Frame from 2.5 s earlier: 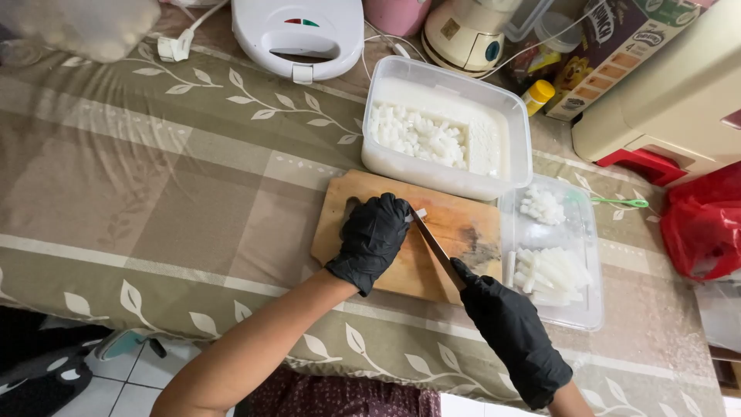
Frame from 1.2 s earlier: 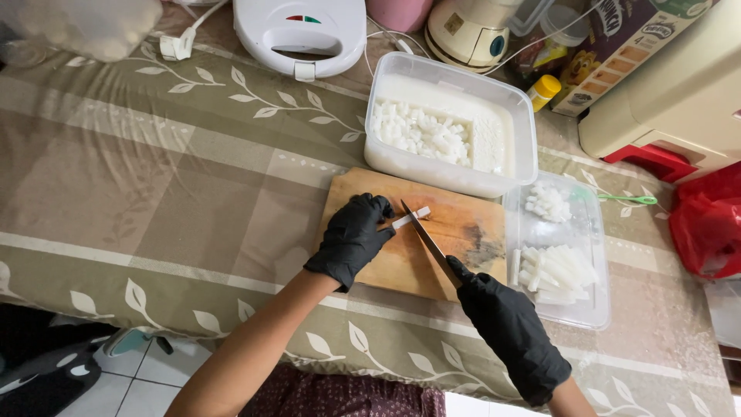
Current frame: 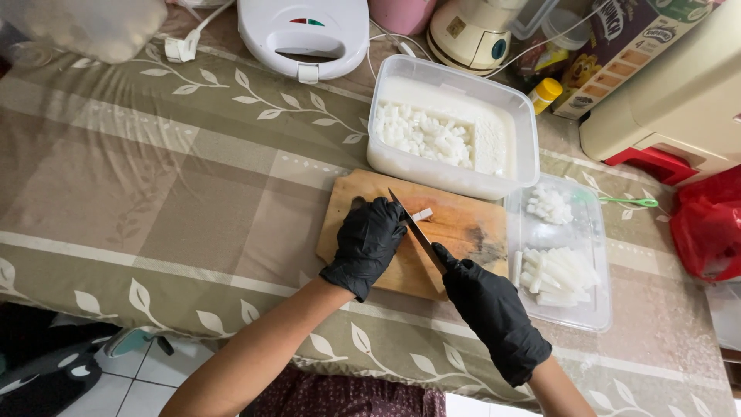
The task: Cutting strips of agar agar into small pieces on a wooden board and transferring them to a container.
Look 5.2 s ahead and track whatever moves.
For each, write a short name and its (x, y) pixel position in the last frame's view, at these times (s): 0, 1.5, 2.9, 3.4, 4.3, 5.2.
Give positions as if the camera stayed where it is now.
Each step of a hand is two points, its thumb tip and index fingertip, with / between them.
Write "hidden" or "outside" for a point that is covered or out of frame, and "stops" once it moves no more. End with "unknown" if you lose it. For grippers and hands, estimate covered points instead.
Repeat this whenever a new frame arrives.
kitchen knife: (426, 242) (420, 244) (408, 247) (415, 249) stops
left hand: (399, 221)/(397, 220) (390, 214)/(388, 223) (410, 227)/(404, 210) (416, 228)/(411, 212) (426, 236)/(423, 220) (605, 201)/(602, 185)
right hand: (457, 287)/(440, 248) (453, 285)/(432, 248) (414, 263)/(412, 242) (431, 234)/(424, 211) (475, 212)/(471, 197) (570, 206)/(571, 200)

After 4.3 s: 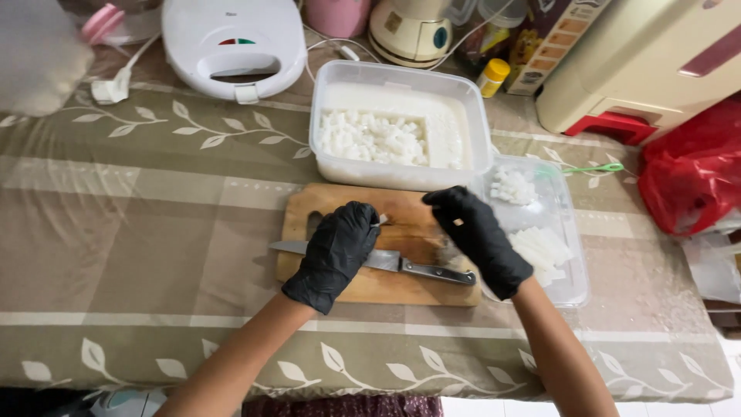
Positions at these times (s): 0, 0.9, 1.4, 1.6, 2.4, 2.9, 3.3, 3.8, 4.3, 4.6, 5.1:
left hand: (387, 242)/(380, 226) (559, 178)/(554, 163) (548, 186)/(544, 170) (519, 200)/(515, 185) (369, 230)/(360, 202) (371, 223)/(357, 208) (378, 220)/(366, 213) (484, 214)/(475, 200) (543, 191)/(534, 171) (533, 198)/(527, 174) (441, 225)/(439, 196)
right hand: (432, 210)/(425, 196) (534, 186)/(533, 180) (535, 186)/(536, 179) (539, 190)/(541, 176) (377, 228)/(370, 216) (380, 224)/(375, 213) (423, 209)/(418, 193) (525, 207)/(527, 191) (521, 213)/(529, 193) (513, 214)/(524, 196) (530, 213)/(538, 193)

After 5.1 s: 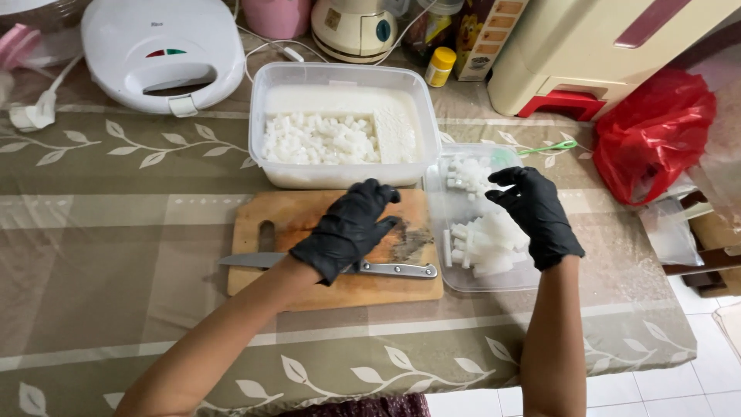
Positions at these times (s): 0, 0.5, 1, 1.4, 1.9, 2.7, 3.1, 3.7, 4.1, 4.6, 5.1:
white agar strip: hidden hidden hidden hidden hidden hidden hidden (352, 224) (336, 231) (343, 224) (334, 231)
small white agar cube: (327, 230) (327, 231) (383, 223) hidden hidden hidden hidden hidden hidden hidden hidden
left hand: (398, 221)/(394, 191) (325, 241)/(331, 213) (381, 218)/(389, 204) (470, 195)/(480, 168) (492, 185)/(491, 161) (469, 264)/(470, 214) (456, 243)/(456, 206) (348, 230)/(346, 210) (324, 233)/(320, 226) (340, 223)/(325, 204) (334, 239)/(323, 221)
right hand: (487, 199)/(493, 178) (477, 216)/(478, 199) (497, 205)/(501, 189) (505, 209)/(507, 194) (499, 210)/(502, 196) (502, 212)/(504, 197) (500, 215)/(502, 198) (493, 218)/(493, 202) (479, 194)/(469, 182) (410, 214)/(403, 209) (349, 275)/(339, 250)

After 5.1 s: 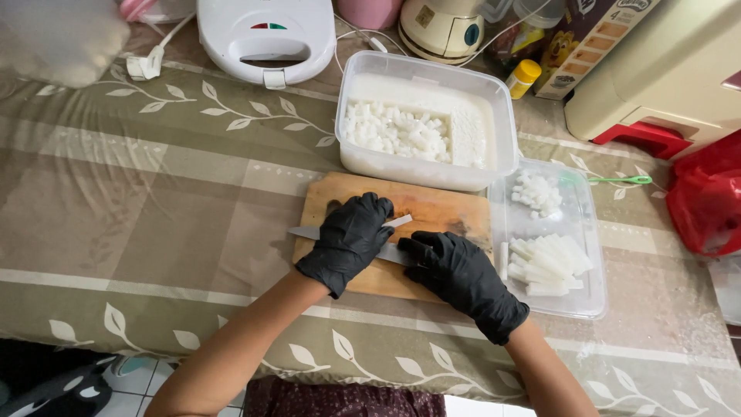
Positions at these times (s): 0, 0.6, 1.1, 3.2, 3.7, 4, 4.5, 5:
kitchen knife: (395, 254) (426, 247) (426, 254) (423, 256) (418, 255) (409, 246) (421, 258) (415, 261)
left hand: (396, 231)/(388, 211) (387, 190)/(387, 173) (332, 201)/(362, 212) (383, 221)/(366, 222) (358, 212)/(355, 216) (333, 202)/(354, 214) (377, 222)/(373, 225) (335, 203)/(343, 223)
right hand: (408, 268)/(403, 242) (443, 275)/(434, 238) (456, 295)/(445, 260) (456, 298)/(437, 264) (453, 293)/(427, 260) (441, 283)/(420, 249) (454, 301)/(433, 266) (448, 298)/(426, 267)

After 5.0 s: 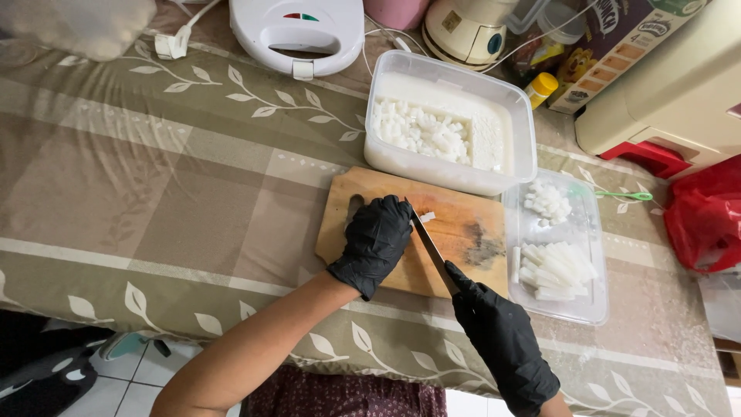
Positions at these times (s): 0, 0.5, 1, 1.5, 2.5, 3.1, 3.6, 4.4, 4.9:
kitchen knife: (438, 258) (429, 245) (437, 257) (430, 256) (427, 254) (401, 251) (402, 251) (412, 256) (412, 256)
left hand: (357, 196)/(364, 216) (357, 197)/(364, 216) (390, 214)/(380, 220) (357, 197)/(358, 217) (373, 205)/(373, 218) (408, 220)/(406, 201) (403, 225)/(403, 211) (403, 215)/(392, 192) (415, 218)/(405, 205)
right hand: (467, 296)/(448, 264) (459, 283)/(438, 249) (469, 298)/(448, 263) (462, 297)/(440, 263) (459, 298)/(442, 264) (445, 273)/(422, 255) (418, 273)/(414, 253) (431, 228)/(422, 209) (487, 207)/(486, 196)

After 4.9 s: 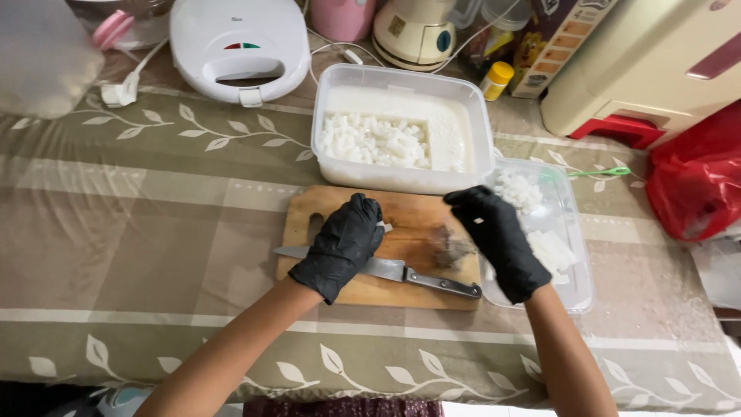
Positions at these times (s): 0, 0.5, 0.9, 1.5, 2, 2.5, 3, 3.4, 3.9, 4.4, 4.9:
small white agar cube: hidden hidden hidden hidden hidden hidden (384, 229) (426, 221) (532, 196) hidden hidden
left hand: (385, 227)/(374, 215) (509, 207)/(498, 195) (548, 194)/(537, 183) (556, 198)/(546, 187) (472, 208)/(463, 201) (378, 237)/(369, 213) (376, 235)/(365, 210) (381, 238)/(371, 215) (487, 223)/(478, 203) (545, 196)/(536, 182) (506, 214)/(497, 203)
right hand: (449, 208)/(446, 197) (530, 196)/(534, 183) (531, 192)/(537, 184) (533, 209)/(543, 181) (509, 184)/(509, 173) (393, 236)/(383, 214) (392, 242)/(393, 228) (424, 229)/(428, 213) (531, 202)/(538, 194) (527, 200)/(532, 194) (528, 207)/(534, 198)

